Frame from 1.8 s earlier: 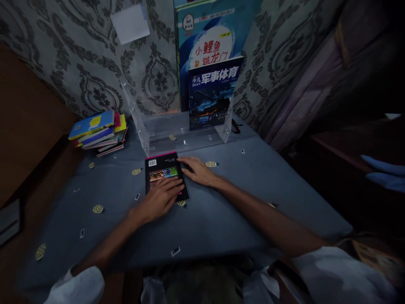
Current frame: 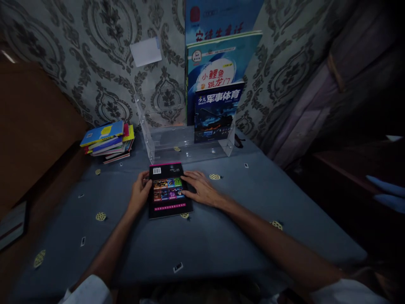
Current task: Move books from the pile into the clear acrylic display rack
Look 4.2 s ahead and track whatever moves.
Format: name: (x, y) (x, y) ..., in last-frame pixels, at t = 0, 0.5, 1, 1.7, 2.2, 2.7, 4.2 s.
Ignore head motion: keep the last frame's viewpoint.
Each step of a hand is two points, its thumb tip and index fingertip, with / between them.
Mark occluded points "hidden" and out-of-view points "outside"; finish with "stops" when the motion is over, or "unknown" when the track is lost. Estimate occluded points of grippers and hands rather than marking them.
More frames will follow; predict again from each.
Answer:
pink and purple magazine with black back cover: (168, 190) (169, 191) (170, 188) (175, 181) (185, 168) (185, 167) (198, 194)
left hand: (153, 179)/(150, 172) (152, 180)/(150, 175) (153, 180)/(151, 174) (157, 176)/(155, 168) (175, 172)/(171, 160) (179, 183)/(176, 168) (174, 192)/(188, 178)
right hand: (181, 192)/(179, 177) (181, 191)/(178, 176) (184, 183)/(182, 170) (189, 175)/(189, 174) (204, 173)/(200, 165) (203, 181)/(201, 171) (207, 177)/(198, 169)

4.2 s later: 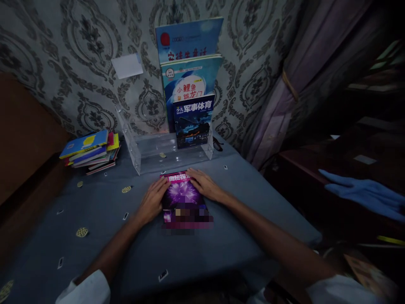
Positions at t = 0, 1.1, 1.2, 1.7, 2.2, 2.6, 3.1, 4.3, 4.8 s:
pink and purple magazine with black back cover: (183, 198) (182, 198) (183, 197) (182, 199) (184, 198) (182, 198) (182, 200) (188, 183) (197, 105)
left hand: (160, 198)/(173, 183) (163, 189)/(174, 181) (167, 187)/(177, 180) (183, 182)/(195, 175) (193, 219)/(209, 213) (184, 213)/(194, 204) (165, 194)/(165, 182) (175, 172)/(172, 165) (179, 107)/(178, 98)
right hand: (190, 181)/(183, 173) (192, 177)/(184, 168) (192, 175)/(185, 166) (194, 169)/(187, 163) (193, 171)/(186, 165) (188, 186)/(183, 173) (191, 220)/(185, 190) (203, 179)/(198, 164) (217, 114)/(214, 95)

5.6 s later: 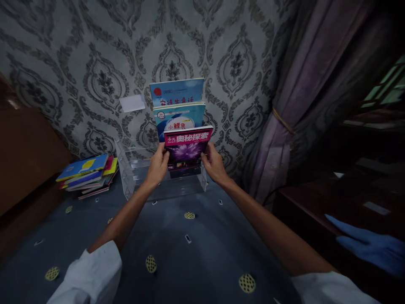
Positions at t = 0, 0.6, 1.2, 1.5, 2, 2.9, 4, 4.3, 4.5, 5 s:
left hand: (169, 151)/(172, 144) (168, 158)/(168, 155) (168, 160)/(171, 159) (169, 161)/(170, 161) stops

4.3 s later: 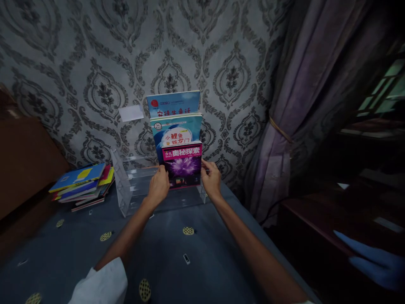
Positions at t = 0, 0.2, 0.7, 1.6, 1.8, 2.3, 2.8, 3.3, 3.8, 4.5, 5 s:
blue book with yellow patch: (80, 177) (80, 177) (80, 177) (80, 177) (80, 177) (80, 177) (75, 176) (76, 175) (70, 180) (85, 263) (106, 268)
left hand: (165, 173)/(167, 172) (166, 173)/(167, 172) (166, 174)/(166, 172) (166, 177)/(166, 173) (165, 179)/(166, 172) (129, 204)/(136, 196) (97, 180)/(92, 176) (97, 172)/(92, 174) (84, 181)/(86, 176) (57, 286)/(70, 259) (94, 243)/(97, 230)
right hand: (202, 168)/(196, 159) (203, 168)/(197, 159) (203, 168)/(197, 161) (203, 166)/(198, 160) (205, 167)/(201, 159) (193, 195)/(192, 194) (148, 238)/(143, 240) (148, 236)/(145, 240) (148, 238)/(145, 241) stops

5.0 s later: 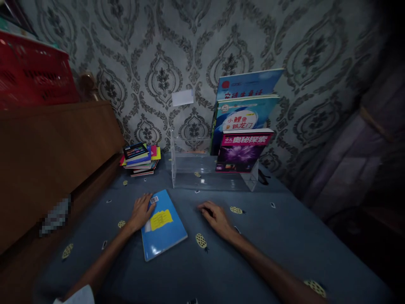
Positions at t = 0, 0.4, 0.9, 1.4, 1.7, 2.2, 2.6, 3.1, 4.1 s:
blue book with yellow patch: (161, 222) (185, 234) (187, 234) (187, 234) (187, 234) (187, 234) (186, 236) (187, 222) (189, 213)
black book with colorful pictures: (136, 150) (136, 150) (137, 148) (141, 149) (144, 149) stops
left hand: (153, 202)/(153, 194) (175, 205)/(177, 196) (137, 153)/(132, 150) (142, 155)/(137, 153) (144, 156)/(140, 154) (143, 158)/(141, 154) (166, 213)/(168, 202) (178, 216)/(177, 203) (180, 206)/(180, 196)
right hand: (202, 208)/(196, 210) (201, 209)/(195, 206) (202, 209)/(197, 208) (201, 208)/(196, 207) (201, 208)/(196, 208) (202, 208)/(196, 207) (201, 212)/(194, 208) (201, 210)/(195, 205) (199, 208)/(195, 198)

